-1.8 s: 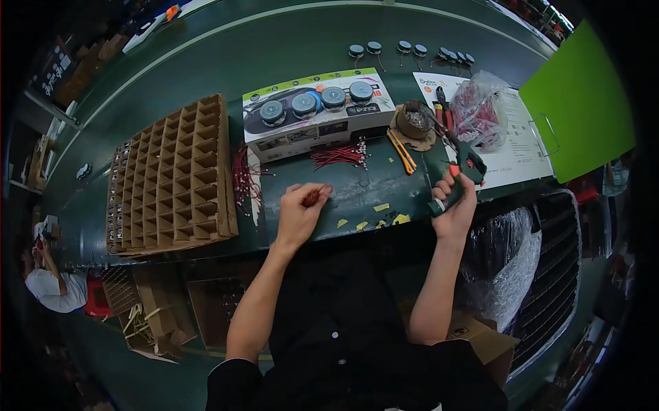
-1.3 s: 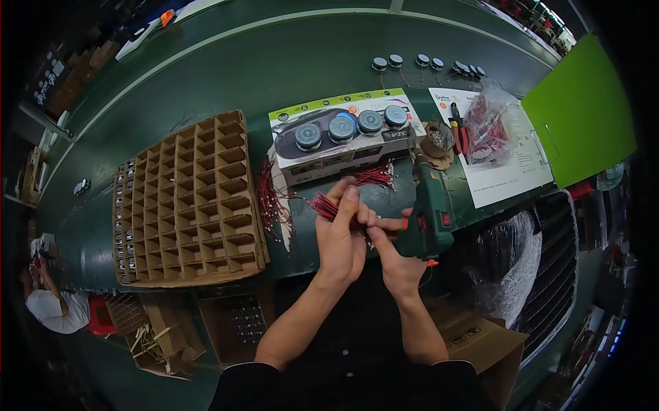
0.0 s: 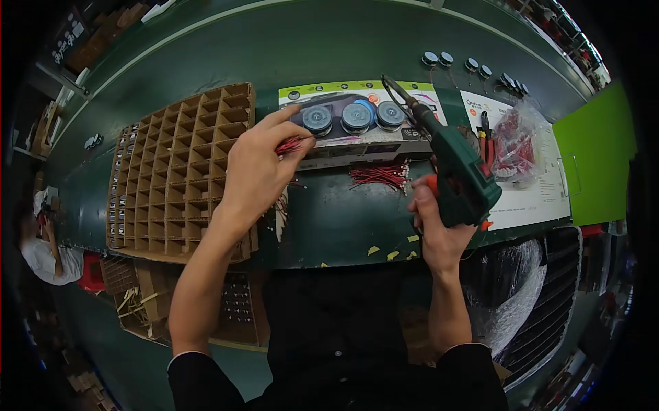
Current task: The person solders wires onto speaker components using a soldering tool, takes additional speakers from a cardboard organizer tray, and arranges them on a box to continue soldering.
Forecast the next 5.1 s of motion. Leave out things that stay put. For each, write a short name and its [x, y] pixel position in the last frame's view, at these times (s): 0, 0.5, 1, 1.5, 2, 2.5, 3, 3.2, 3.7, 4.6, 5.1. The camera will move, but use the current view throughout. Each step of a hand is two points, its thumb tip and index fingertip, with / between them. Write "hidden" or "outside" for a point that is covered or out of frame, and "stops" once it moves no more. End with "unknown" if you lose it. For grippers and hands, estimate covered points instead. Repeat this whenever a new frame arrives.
green soldering gun: [460, 173] [411, 203] [404, 192] [400, 197] [422, 195] [421, 189] [418, 182] [419, 182] [417, 181] [412, 195] [412, 216]
bundle of red and black wires: [288, 146] [261, 129] [283, 147] [288, 148] [290, 150] [277, 155] [298, 144] [300, 140] [304, 142] [296, 202] [303, 203]
left hand: [307, 143]/[302, 134] [290, 129]/[290, 124] [302, 140]/[297, 138] [305, 138]/[299, 137] [300, 140]/[297, 136] [296, 142]/[296, 131] [316, 138]/[308, 129] [319, 137]/[313, 129] [320, 135]/[316, 128] [257, 157]/[310, 148] [290, 162]/[338, 187]
right hand: [418, 187]/[421, 178] [380, 224]/[380, 211] [378, 210]/[379, 202] [370, 216]/[373, 211] [393, 220]/[389, 201] [397, 208]/[391, 202] [395, 202]/[391, 197] [394, 200]/[392, 200] [392, 201]/[391, 198] [342, 235]/[366, 192] [363, 239]/[386, 209]

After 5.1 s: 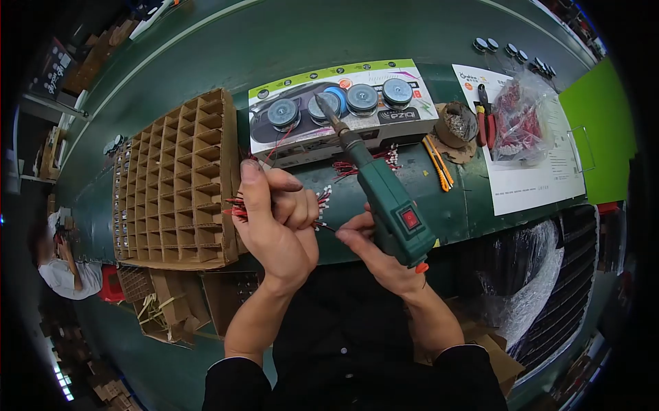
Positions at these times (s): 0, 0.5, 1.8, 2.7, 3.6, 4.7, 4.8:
green soldering gun: [394, 209] [432, 206] [453, 142] [420, 187] [446, 193] [439, 170] [439, 170]
bundle of red and black wires: [252, 209] [223, 199] [311, 212] [295, 136] [298, 135] [308, 135] [308, 134]
red and black wire lead: [327, 227] [329, 223] [361, 185] [314, 133] [315, 131] [328, 128] [330, 128]
left hand: [236, 169]/[289, 189] [201, 159]/[251, 174] [359, 194]/[345, 175] [303, 133]/[302, 126] [305, 130]/[303, 124] [323, 130]/[318, 123] [323, 130]/[319, 123]
right hand: [340, 237]/[364, 203] [367, 240]/[386, 202] [370, 186]/[375, 173] [387, 211]/[390, 195] [412, 218]/[410, 200] [413, 190]/[409, 187] [413, 191]/[409, 190]

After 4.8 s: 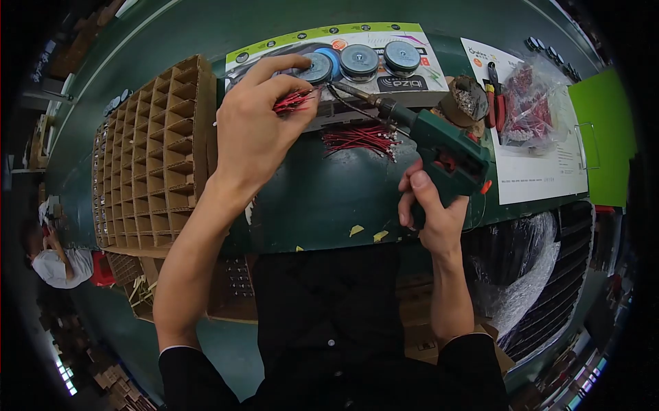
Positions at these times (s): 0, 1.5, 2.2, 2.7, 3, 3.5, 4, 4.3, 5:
green soldering gun: [449, 151] [468, 166] [445, 163] [437, 151] [418, 150] [310, 106] [375, 87] [383, 80] [469, 116]
bundle of red and black wires: [292, 102] [297, 98] [235, 163] [112, 167] [142, 166] [180, 164] [246, 143] [240, 143] [300, 193]
red and black wire lead: [319, 95] [323, 91] [296, 112] stops
red and black wire lead: hidden hidden hidden hidden hidden [240, 162] [339, 133] [341, 116] [365, 118]
left hand: [311, 96]/[306, 89] [315, 94]/[306, 88] [182, 98]/[241, 99] [95, 115]/[139, 102] [68, 144]/[82, 139] [101, 122]/[119, 113] [268, 108]/[288, 122] [277, 132]/[280, 137] [350, 169]/[353, 180]
right hand: [417, 173]/[412, 171] [431, 189]/[423, 174] [342, 202]/[361, 146] [346, 177]/[360, 145] [316, 187]/[340, 136] [249, 155]/[277, 115] [305, 119]/[330, 86] [305, 104]/[333, 78] [369, 155]/[378, 136]

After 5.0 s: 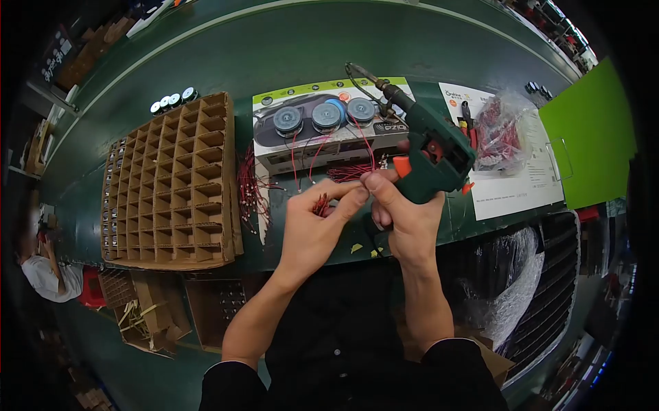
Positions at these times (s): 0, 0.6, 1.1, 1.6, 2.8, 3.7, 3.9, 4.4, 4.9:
green soldering gun: [437, 146] [442, 171] [459, 132] [462, 157] [441, 186] [447, 175] [459, 189] [455, 179] [453, 176]
bundle of red and black wires: [321, 207] [320, 166] [334, 182] [324, 166] [334, 133] [336, 133] [337, 134] [328, 131] [348, 136]
red and black wire lead: [369, 152] [361, 178] [381, 186] [355, 149] [354, 133] [356, 132] [356, 132] [361, 132] [367, 132]
left hand: [358, 187]/[359, 198] [365, 157]/[364, 147] [380, 182]/[379, 169] [350, 153]/[350, 143] [347, 131]/[342, 125] [348, 130]/[344, 126] [348, 130]/[344, 126] [352, 131]/[350, 120] [362, 132]/[357, 125]
right hand: [373, 175]/[377, 164] [386, 195]/[394, 177] [391, 169]/[407, 135] [418, 175]/[416, 171] [416, 203]/[416, 197] [431, 194]/[421, 190] [439, 205]/[427, 191] [434, 192]/[427, 191] [430, 194]/[428, 193]

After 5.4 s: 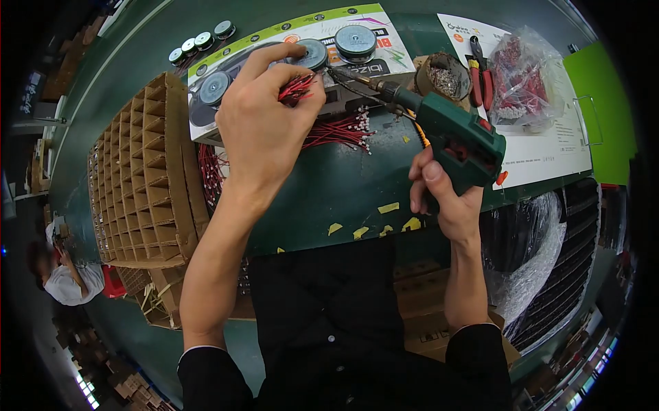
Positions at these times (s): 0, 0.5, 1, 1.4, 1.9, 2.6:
green soldering gun: [459, 137] [460, 133] [478, 152] [436, 129] [431, 157] [519, 135]
bundle of red and black wires: [295, 89] [296, 90] [297, 92] [203, 173] [208, 192] [302, 152]
red and black wire lead: [323, 82] [324, 79] [324, 81] [313, 104] stops
red and black wire lead: hidden hidden hidden hidden [303, 180] [378, 145]
left hand: [316, 81]/[306, 74] [314, 80]/[307, 73] [316, 80]/[305, 73] [121, 116]/[146, 85] [146, 125]/[179, 166] [365, 152]/[365, 136]
right hand: [429, 161]/[422, 164] [428, 162]/[421, 156] [446, 179]/[434, 156] [330, 189]/[350, 115] [323, 197]/[351, 145] [422, 174]/[462, 107]

